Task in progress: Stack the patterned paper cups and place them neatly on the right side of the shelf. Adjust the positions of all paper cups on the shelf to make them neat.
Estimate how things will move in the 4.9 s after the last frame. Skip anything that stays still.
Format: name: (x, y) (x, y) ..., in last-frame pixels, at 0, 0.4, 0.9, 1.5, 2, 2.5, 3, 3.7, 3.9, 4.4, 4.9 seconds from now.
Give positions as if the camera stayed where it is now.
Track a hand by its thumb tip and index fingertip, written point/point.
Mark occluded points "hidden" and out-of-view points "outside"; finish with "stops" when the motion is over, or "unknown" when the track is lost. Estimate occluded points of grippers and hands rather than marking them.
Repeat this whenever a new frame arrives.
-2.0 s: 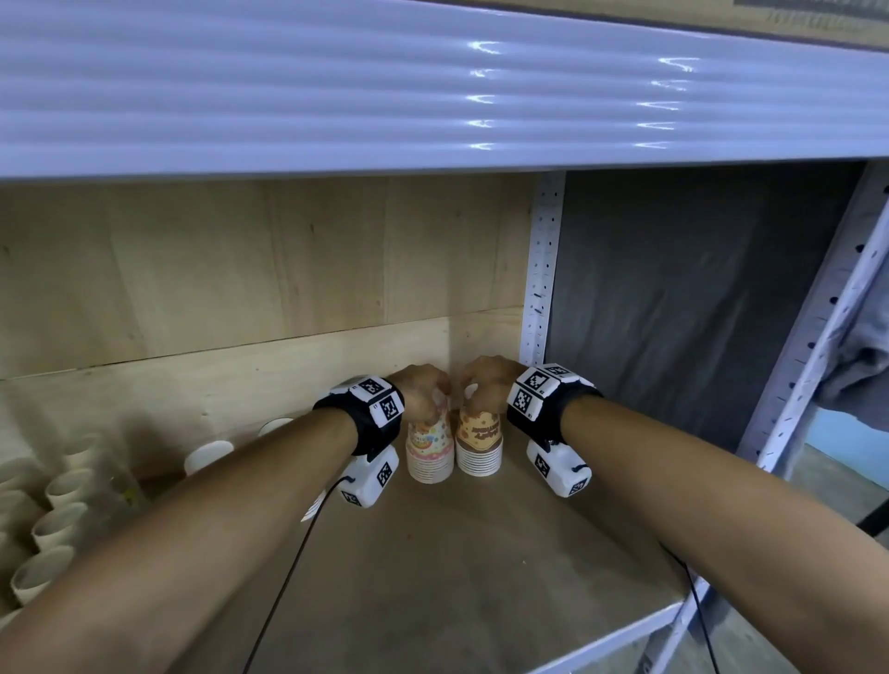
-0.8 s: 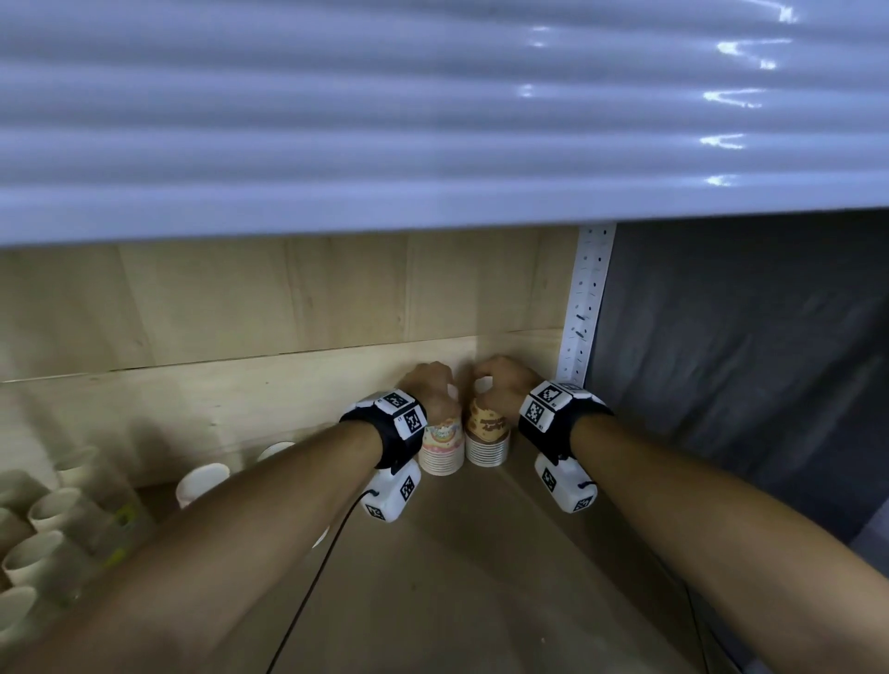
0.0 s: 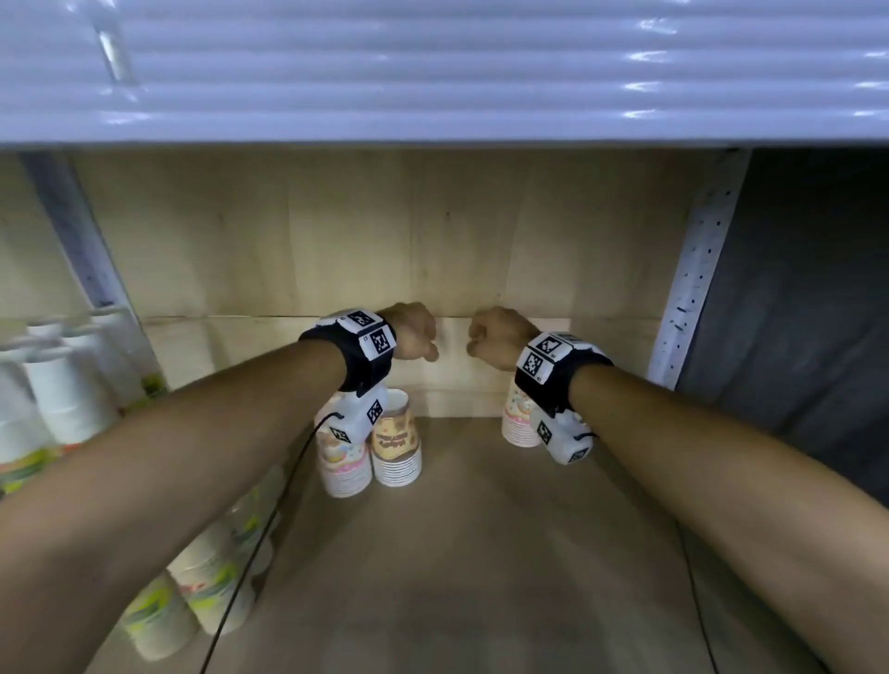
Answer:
pink patterned cup stack: (344, 457) (344, 457) (350, 455) (357, 453) (461, 441) (531, 439) (538, 443) (501, 462) stops
brown patterned cup stack: (394, 439) (394, 439) (378, 455) (403, 454) (515, 445) (586, 443) (593, 440) (575, 460) stops
left hand: (437, 349)/(431, 331) (359, 392)/(344, 391) unknown
right hand: (468, 350)/(470, 342) (372, 393)/(387, 367) (372, 417)/(382, 397) (405, 415)/(410, 396) (511, 405)/(514, 396) (577, 409)/(572, 390) (579, 409)/(572, 392) (552, 393)/(555, 380) (485, 378)/(486, 349) (256, 410)/(256, 398) (153, 518)/(159, 499)

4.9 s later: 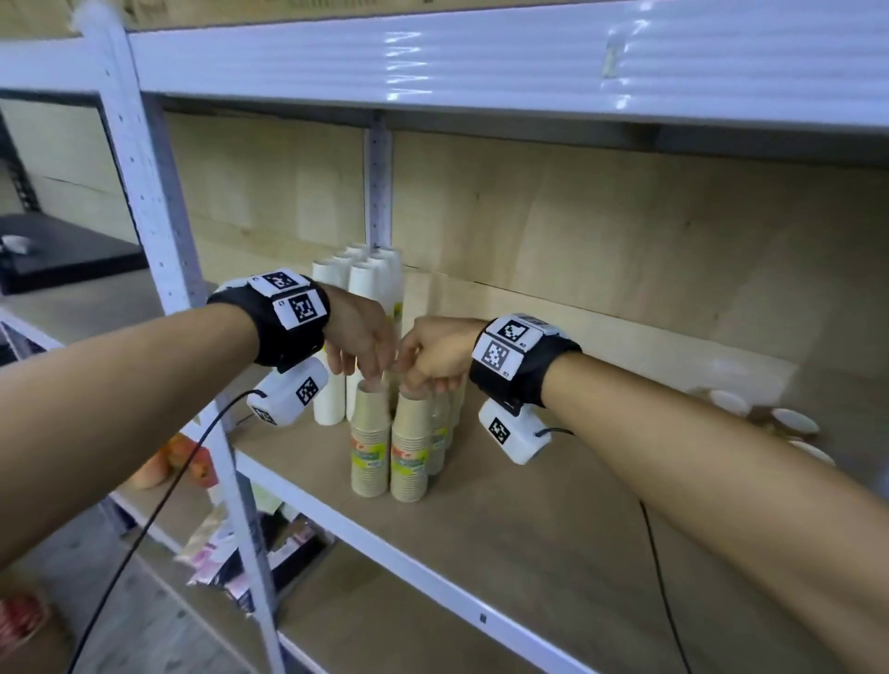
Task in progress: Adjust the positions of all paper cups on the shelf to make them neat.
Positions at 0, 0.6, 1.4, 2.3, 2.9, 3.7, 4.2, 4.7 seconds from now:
tan paper cup pack: (369, 445) (365, 452) (493, 421) (549, 375) (548, 373) (553, 355) (556, 344) (556, 344)
tan paper cup pack: (410, 450) (408, 458) (540, 445) (578, 385) (576, 382) (577, 367) (578, 355) (578, 355)
left hand: (374, 382)/(384, 369) (374, 411)/(386, 394) (500, 372)/(512, 368) (558, 345)/(564, 335) (560, 333)/(564, 328) (450, 324)/(449, 324) (402, 374)/(402, 369) (402, 383)/(412, 375)
right hand: (406, 389)/(409, 380) (398, 406)/(401, 393) (545, 398)/(546, 385) (594, 350)/(590, 350) (583, 340)/(580, 341) (462, 344)/(462, 341) (416, 385)/(423, 372) (427, 391)/(437, 381)

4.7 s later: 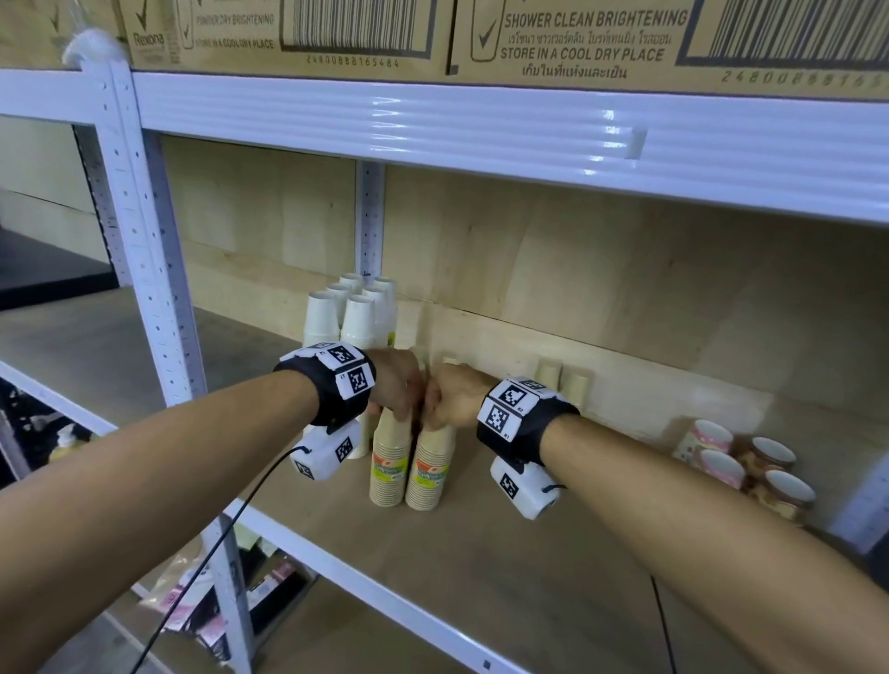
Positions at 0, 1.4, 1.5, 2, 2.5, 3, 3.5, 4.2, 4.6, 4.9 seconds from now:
tan paper cup pack: (389, 460) (542, 402) (542, 401) (545, 396) (549, 389) stops
tan paper cup pack: (429, 467) (606, 414) (604, 406) (603, 397) (598, 375) stops
tan paper cup pack: (431, 407) (431, 407) (431, 407) (431, 407) (431, 407) (431, 407) (403, 425) (477, 421) (554, 420) (581, 407)
tan paper cup pack: (455, 415) (455, 415) (455, 415) (455, 415) (455, 415) (455, 415) (435, 435) (508, 436) (588, 439) (612, 429)
left hand: (401, 419)/(409, 410) (547, 383)/(552, 375) (549, 384)/(553, 376) (554, 384)/(557, 370) (492, 344)/(496, 330) (416, 371)/(420, 361) (409, 397)/(420, 392) (480, 400)/(493, 391) (555, 396)/(566, 391) (578, 392)/(591, 390)
right hand: (426, 426)/(435, 416) (609, 398)/(616, 389) (605, 394)/(613, 386) (602, 381)/(609, 374) (545, 338)/(552, 332) (435, 380)/(445, 374) (420, 409)/(432, 406) (498, 414)/(506, 403) (578, 421)/(596, 415) (604, 414)/(613, 405)

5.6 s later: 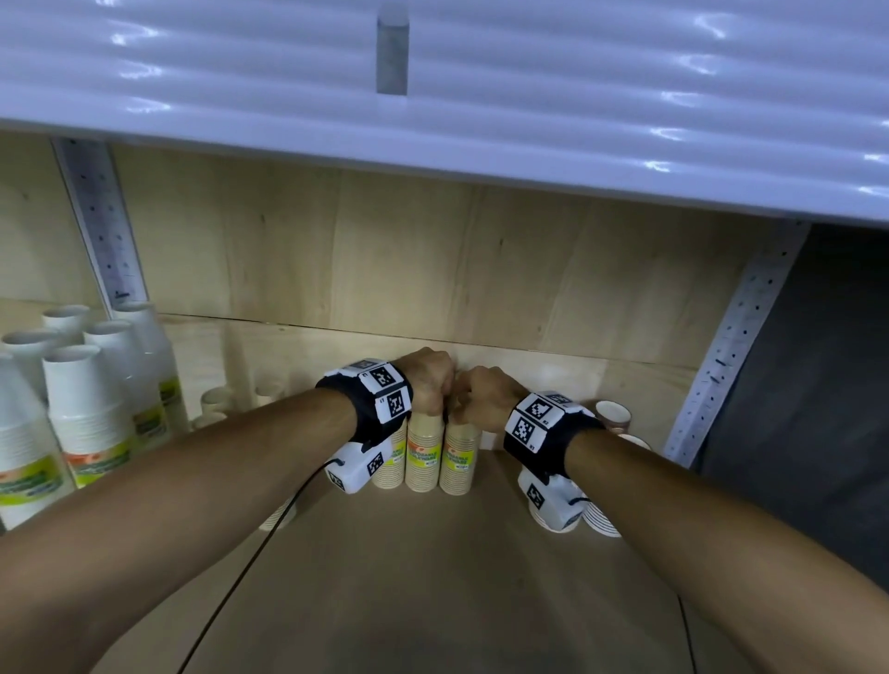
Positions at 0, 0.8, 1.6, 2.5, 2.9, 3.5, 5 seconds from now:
tan paper cup pack: (424, 450) (398, 451) (398, 451) hidden hidden hidden hidden
tan paper cup pack: (458, 457) (420, 476) (420, 476) (420, 476) (420, 476) (420, 476) hidden
tan paper cup pack: (192, 556) (192, 556) (160, 527) (291, 510) (358, 499) (374, 489) (375, 495)
tan paper cup pack: (278, 516) (278, 516) (244, 500) (351, 497) (407, 494) (419, 488) (417, 499)
tan paper cup pack: (218, 402) (218, 402) (218, 402) (218, 402) (218, 402) (218, 402) (219, 462)
tan paper cup pack: (268, 393) hidden hidden hidden hidden hidden (260, 456)
left hand: (435, 407)/(439, 402) (335, 365)/(341, 343) (226, 435)/(223, 436) (321, 431)/(340, 407) (374, 431)/(390, 412) (389, 433)/(402, 413) (226, 405)/(232, 401)
right hand: (450, 421)/(456, 407) (356, 374)/(368, 360) (232, 450)/(253, 438) (342, 441)/(355, 417) (394, 445)/(405, 432) (408, 442)/(417, 431) (261, 419)/(259, 405)

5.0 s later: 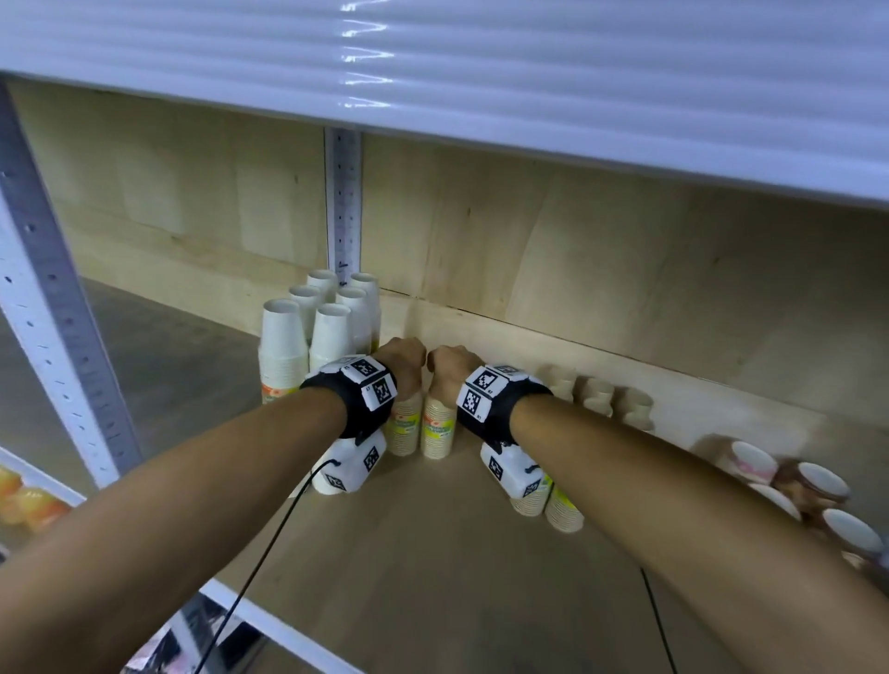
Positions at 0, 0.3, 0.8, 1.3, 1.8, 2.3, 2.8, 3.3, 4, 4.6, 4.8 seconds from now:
tan paper cup pack: (403, 420) (407, 437) (469, 501) (560, 522) (571, 515) stops
tan paper cup pack: (438, 424) (444, 442) (517, 509) (640, 534) (623, 507) stops
tall white cup pack: (282, 368) (282, 368) (282, 368) (282, 368) (282, 368) (282, 368) (282, 368) (282, 368) (255, 442) (337, 436) (402, 409)
tall white cup pack: (331, 341) (331, 341) (331, 341) (331, 341) (331, 341) (331, 341) (331, 341) (331, 341) (319, 423) (392, 423) (445, 403)
left hand: (414, 373)/(416, 370) (421, 387)/(421, 385) (484, 451)/(493, 439) (578, 477)/(589, 468) (595, 480)/(606, 469) (604, 482)/(610, 464) (577, 381)/(575, 359) (366, 253)/(359, 239) (296, 332)/(301, 308) (364, 318)/(373, 297) (414, 311)/(423, 290)
right hand: (437, 391)/(435, 378) (443, 403)/(445, 391) (520, 463)/(525, 446) (646, 490)/(649, 476) (639, 463)/(642, 458) (632, 456)/(636, 446) (603, 369)/(610, 360) (413, 308)/(426, 284) (305, 336)/(320, 292) (384, 335)/(397, 308) (433, 327)/(449, 302)

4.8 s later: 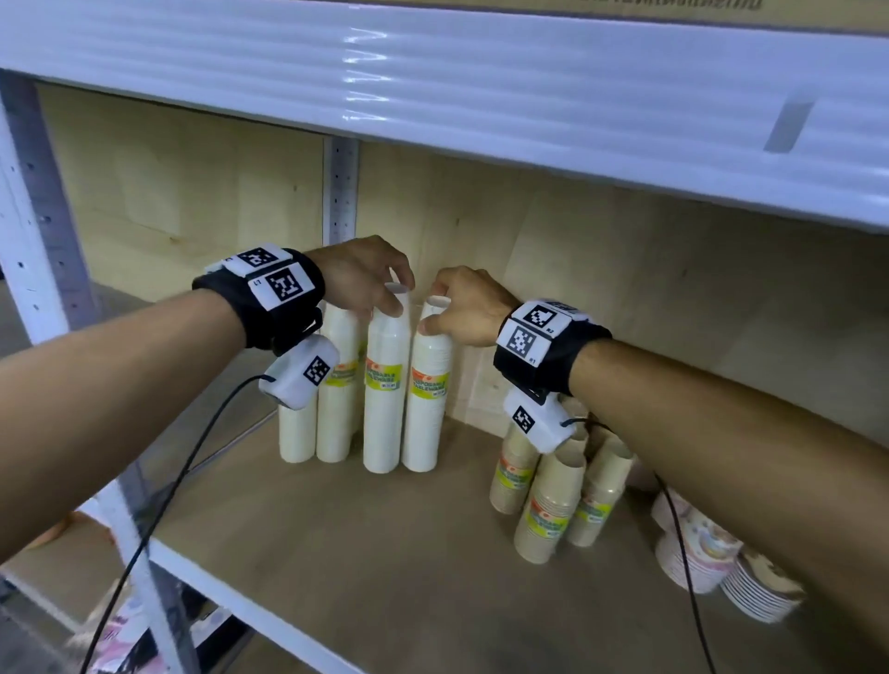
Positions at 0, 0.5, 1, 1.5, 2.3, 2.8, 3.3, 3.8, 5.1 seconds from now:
tall white cup pack: (385, 382) (446, 320) (435, 306) (404, 270) (404, 270) (404, 270) (404, 270) (404, 270) hidden
tall white cup pack: (426, 388) (482, 343) (463, 320) (431, 281) (431, 281) (431, 281) (431, 281) hidden hidden
tall white cup pack: (296, 417) (296, 417) (296, 417) (296, 417) (307, 382) (311, 383) (389, 383) (445, 375) (440, 372)
tall white cup pack: (336, 382) (336, 382) (336, 382) (336, 382) (321, 369) (328, 377) (414, 380) (477, 378) (472, 382)
left hand: (403, 310)/(412, 292) (452, 300)/(467, 281) (466, 304)/(485, 290) (470, 273)/(472, 258) (312, 286)/(302, 284) (316, 309)/(316, 298) (402, 309)/(402, 300) (463, 315)/(465, 303) (404, 240)/(404, 229)
right hand: (420, 325)/(436, 303) (482, 321)/(503, 300) (486, 314)/(498, 293) (479, 281)/(488, 262) (314, 300)/(339, 288) (326, 315)/(346, 293) (413, 317)/(433, 309) (474, 321)/(492, 303) (425, 274)/(443, 263)

